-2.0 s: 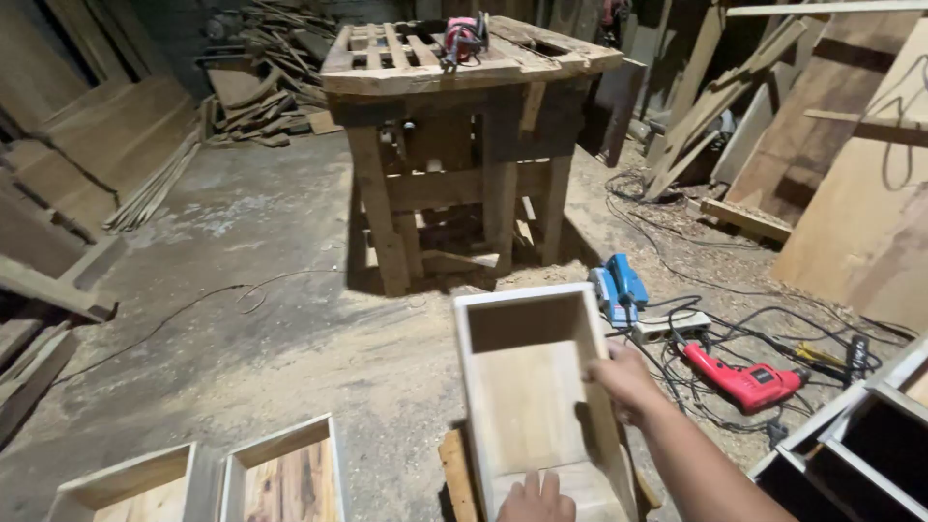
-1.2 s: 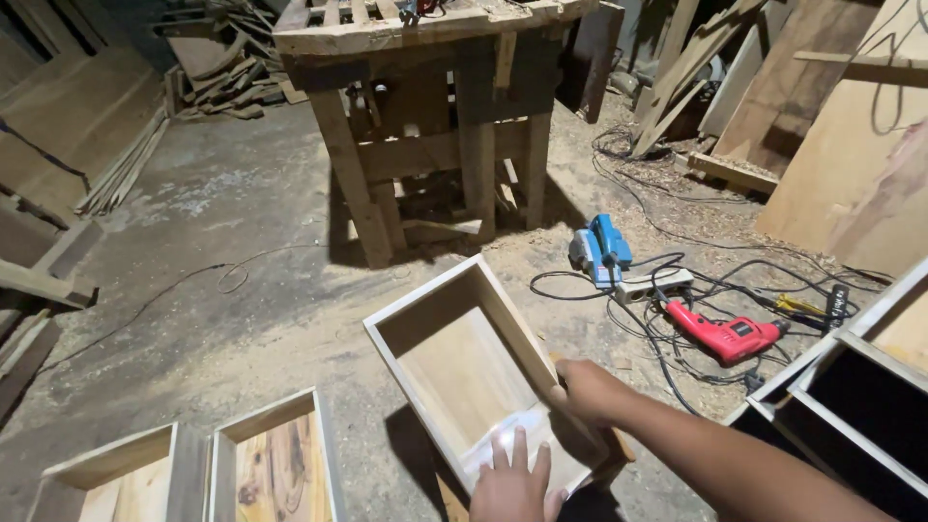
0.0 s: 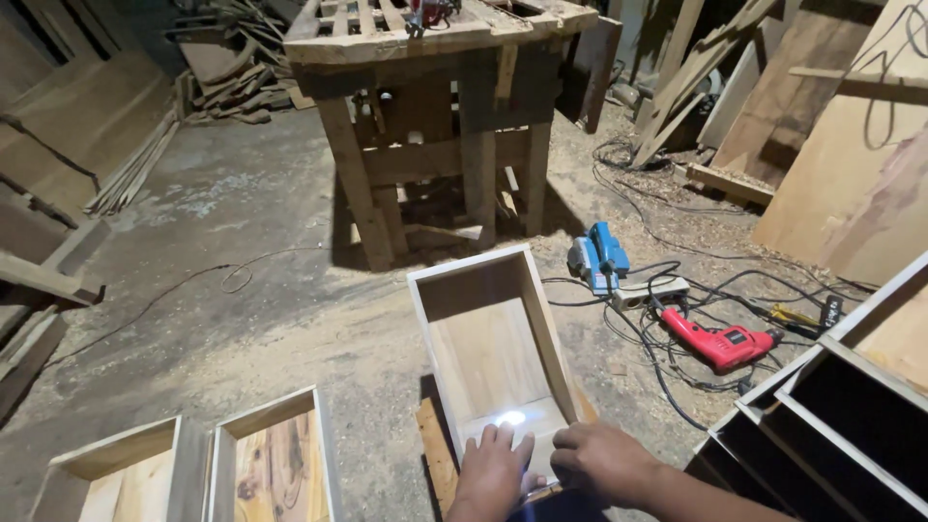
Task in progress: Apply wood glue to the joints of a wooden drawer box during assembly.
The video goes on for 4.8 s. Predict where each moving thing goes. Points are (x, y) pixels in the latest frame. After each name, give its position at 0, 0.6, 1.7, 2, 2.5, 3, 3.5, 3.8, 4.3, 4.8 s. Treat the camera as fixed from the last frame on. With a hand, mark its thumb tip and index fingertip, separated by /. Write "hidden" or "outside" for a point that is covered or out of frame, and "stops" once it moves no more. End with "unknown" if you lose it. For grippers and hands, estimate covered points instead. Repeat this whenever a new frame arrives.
left hand: (540, 478)/(526, 438) (525, 491)/(510, 463) (509, 481)/(520, 450) (510, 479)/(521, 452) (510, 490)/(520, 454) (536, 493)/(524, 456) (526, 489)/(519, 463) (522, 485)/(516, 465) (534, 497)/(528, 453) (531, 479)/(518, 471)

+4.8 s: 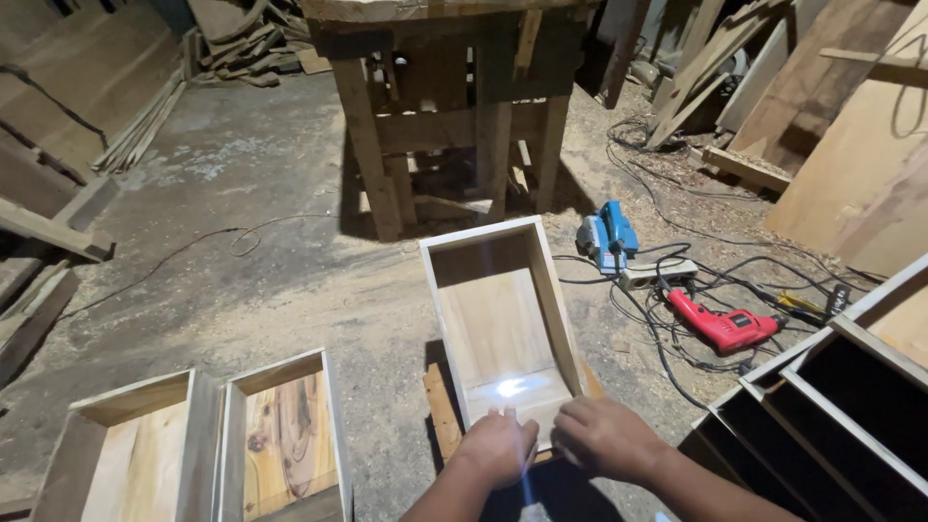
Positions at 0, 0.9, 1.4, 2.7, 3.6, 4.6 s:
small white glue bottle: hidden outside (587, 500) (566, 466) (566, 466) (589, 457)
right hand: (561, 441)/(566, 431) outside/(660, 518) (583, 519)/(578, 473) (558, 473)/(564, 463) (559, 473)/(565, 464) (568, 463)/(586, 449)

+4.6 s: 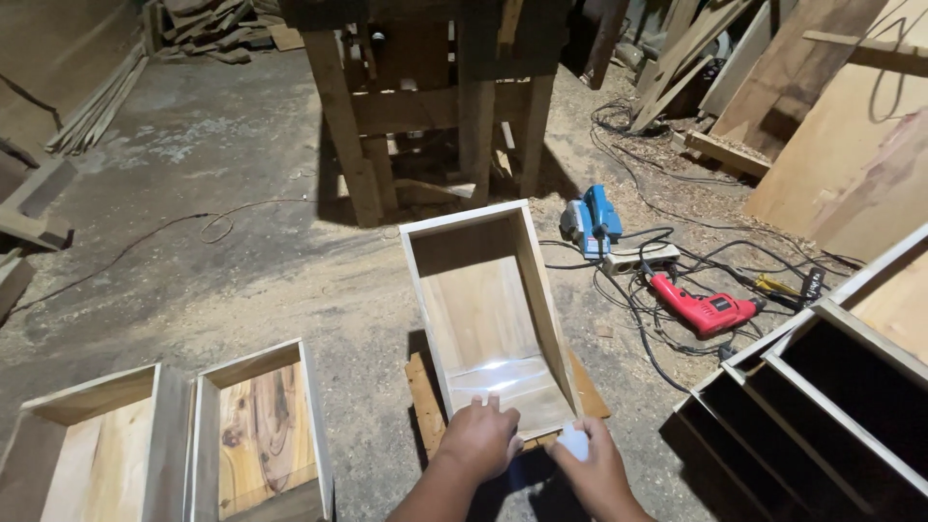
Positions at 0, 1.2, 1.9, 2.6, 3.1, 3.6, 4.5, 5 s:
small white glue bottle: (574, 442) (571, 430) (575, 430) (585, 433) (597, 431) (597, 441) (590, 427) (593, 429)
left hand: (515, 442)/(504, 424) (515, 441)/(506, 415) (517, 443)/(508, 411) (501, 446)/(499, 438) (495, 454)/(518, 437) (509, 456)/(532, 432) (523, 453)/(520, 417) (547, 449)/(553, 409)
right hand: (553, 449)/(571, 434) (539, 429)/(573, 428) (543, 423)/(580, 429) (552, 425)/(588, 431) (569, 421)/(603, 428) (573, 424)/(573, 431) (568, 423)/(585, 416) (569, 422)/(584, 417)

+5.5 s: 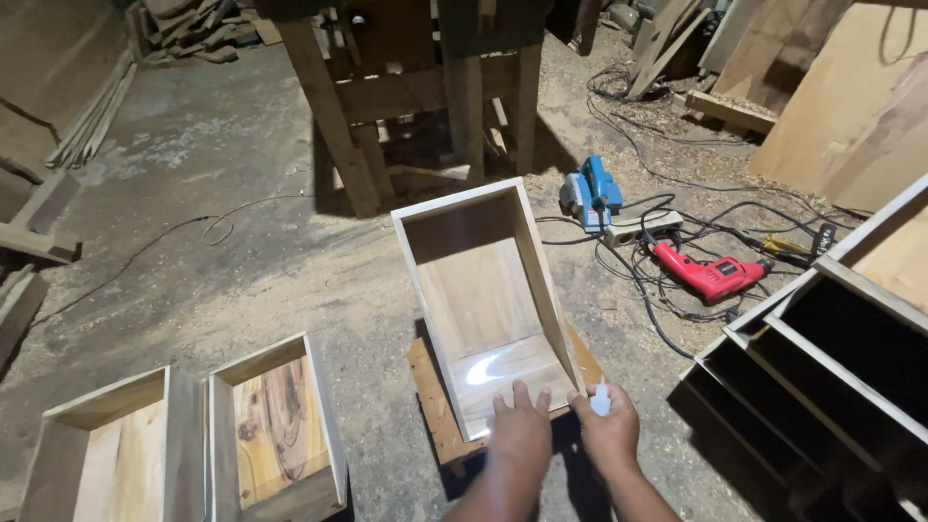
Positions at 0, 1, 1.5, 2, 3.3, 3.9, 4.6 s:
left hand: (535, 429)/(544, 389) (507, 433)/(517, 391) (565, 404)/(553, 364) stops
right hand: (576, 399)/(588, 394) (577, 398)/(586, 390) (576, 401)/(585, 393) (599, 415)/(600, 398) (616, 394)/(612, 376) (615, 392)/(612, 374) (613, 377)/(611, 357)

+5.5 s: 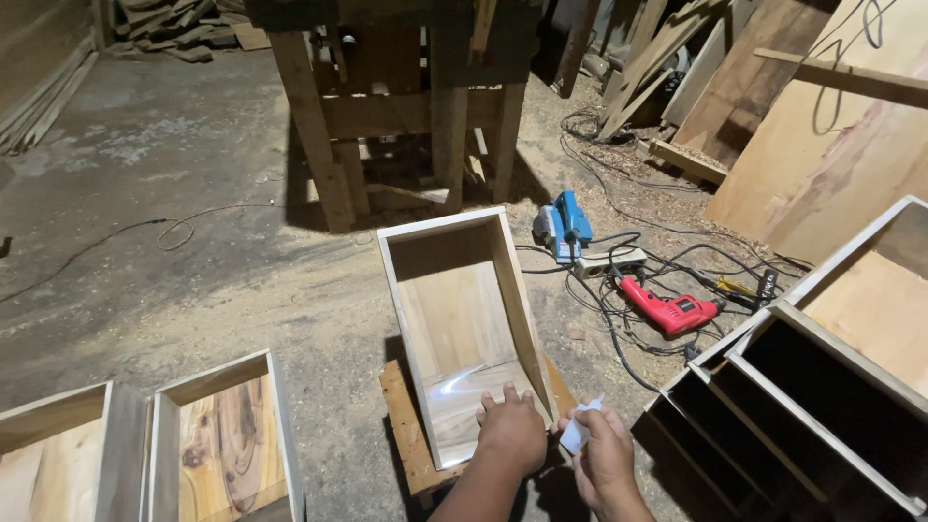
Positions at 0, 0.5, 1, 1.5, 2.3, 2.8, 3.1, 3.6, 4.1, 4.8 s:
small white glue bottle: (577, 428) (578, 427) (577, 427) (577, 450) (571, 443) (574, 439) (573, 436) (570, 435) (569, 440) (604, 457)
left hand: (543, 431)/(523, 393) (545, 430)/(523, 393) (543, 429)/(523, 392) (533, 425)/(523, 391) (532, 421)/(522, 388) (532, 423)/(523, 393) (532, 425)/(521, 393) (532, 428)/(521, 393) (533, 432)/(532, 413) (534, 448)/(543, 420)
right hand: (585, 418)/(583, 399) (589, 412)/(586, 397) (587, 416)/(583, 398) (574, 460)/(564, 435) (566, 457)/(568, 445) (565, 451)/(579, 448) (563, 449)/(575, 448) (559, 446)/(574, 447) (560, 451)/(571, 448) (596, 459)/(599, 456)

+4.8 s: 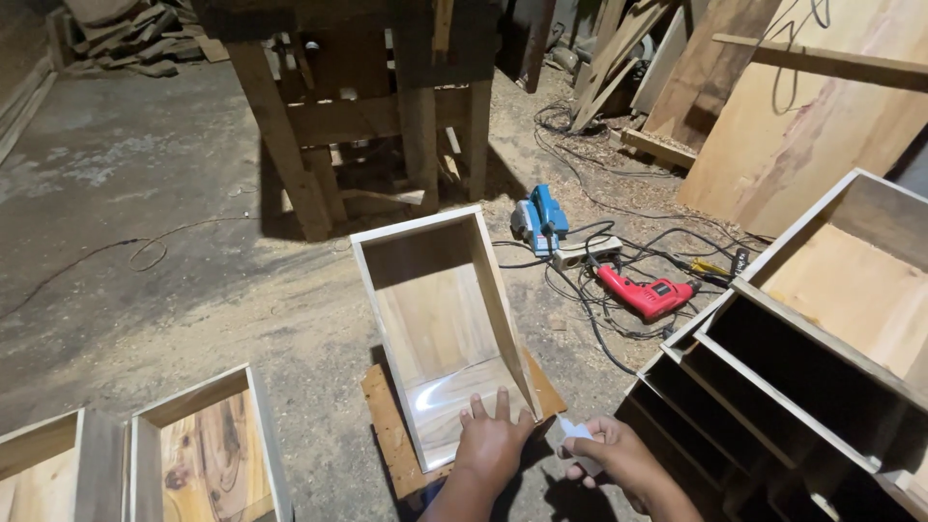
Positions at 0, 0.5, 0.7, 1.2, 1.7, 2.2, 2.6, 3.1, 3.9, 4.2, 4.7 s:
small white glue bottle: (580, 442) (588, 422) (584, 413) (563, 408) (556, 411) (552, 413) stops
left hand: (514, 440)/(522, 411) (516, 455)/(530, 421) (516, 455)/(534, 421) (521, 456)/(534, 421) (514, 451)/(524, 414) (497, 444)/(511, 418) (482, 452)/(485, 436) (445, 473)/(442, 457) (435, 462)/(426, 453) (432, 465)/(417, 465) (436, 461)/(424, 461)
right hand: (573, 445)/(576, 441) (582, 418)/(579, 415) (578, 410)/(576, 403) (550, 423)/(551, 404) (542, 425)/(550, 402) (537, 423)/(548, 408) (537, 422)/(545, 408) stops

